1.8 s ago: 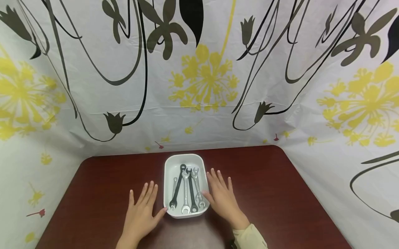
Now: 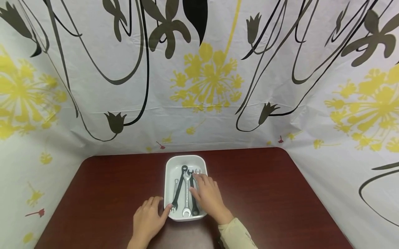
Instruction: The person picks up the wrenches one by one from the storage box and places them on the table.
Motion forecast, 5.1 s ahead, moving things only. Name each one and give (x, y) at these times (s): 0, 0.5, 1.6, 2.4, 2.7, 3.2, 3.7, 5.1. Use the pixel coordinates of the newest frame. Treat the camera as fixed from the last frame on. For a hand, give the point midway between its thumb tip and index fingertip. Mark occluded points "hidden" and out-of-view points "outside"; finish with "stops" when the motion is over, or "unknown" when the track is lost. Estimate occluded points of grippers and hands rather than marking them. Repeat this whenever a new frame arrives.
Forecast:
left hand: (170, 203) (170, 207) (171, 212) stops
right hand: (195, 181) (192, 188) (190, 197) (191, 198) (192, 199) (191, 201) (191, 202) (189, 194)

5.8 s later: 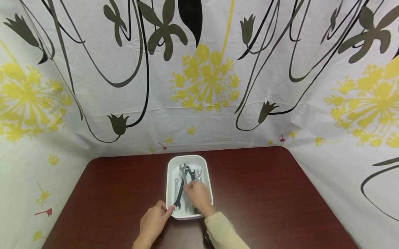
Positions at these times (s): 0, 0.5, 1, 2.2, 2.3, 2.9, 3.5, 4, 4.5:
silver double open-end wrench: (186, 185) (188, 182) (199, 176) (216, 181) (216, 182) (216, 185) (217, 187) stops
right hand: (189, 188) (191, 186) (203, 180) (220, 183) (221, 184) (220, 187) (221, 190) stops

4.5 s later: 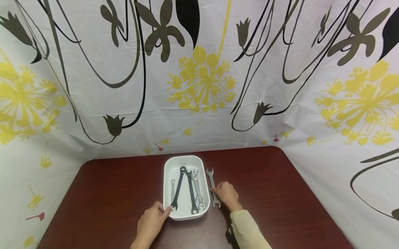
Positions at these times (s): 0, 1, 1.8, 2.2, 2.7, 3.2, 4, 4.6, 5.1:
right hand: (217, 191) (218, 191) (213, 170) (206, 169) (195, 171) (191, 179) (189, 188) (184, 188) (183, 189)

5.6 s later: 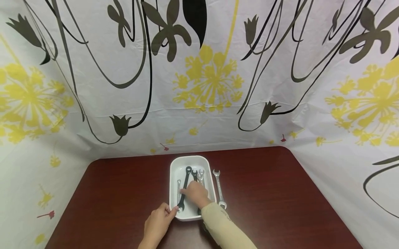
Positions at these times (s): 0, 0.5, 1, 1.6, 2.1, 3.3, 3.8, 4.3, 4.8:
black combination wrench: (185, 189) (185, 189) (186, 189) (185, 186) (184, 183) (185, 180) (189, 172) (196, 169) (206, 169)
right hand: (187, 193) (189, 193) (190, 194) (188, 189) (187, 184) (187, 180) (191, 176) (199, 173) (210, 172)

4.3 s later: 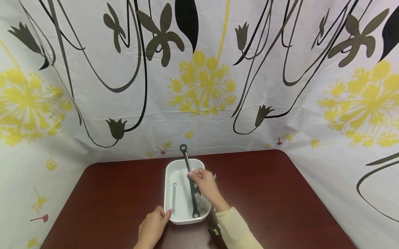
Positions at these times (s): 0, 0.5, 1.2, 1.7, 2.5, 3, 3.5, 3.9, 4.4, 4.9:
black combination wrench: (190, 171) (201, 171) (215, 178) (219, 183) (222, 189) (222, 191) stops
right hand: (193, 175) (204, 174) (220, 180) (223, 186) (226, 192) (227, 193) (226, 196) stops

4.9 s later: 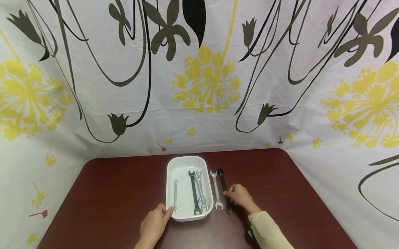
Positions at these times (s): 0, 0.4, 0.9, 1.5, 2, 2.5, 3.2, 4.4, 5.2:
right hand: (230, 196) (231, 191) (226, 180) (207, 173) (190, 175) (178, 182) (174, 188) (177, 189) (178, 192)

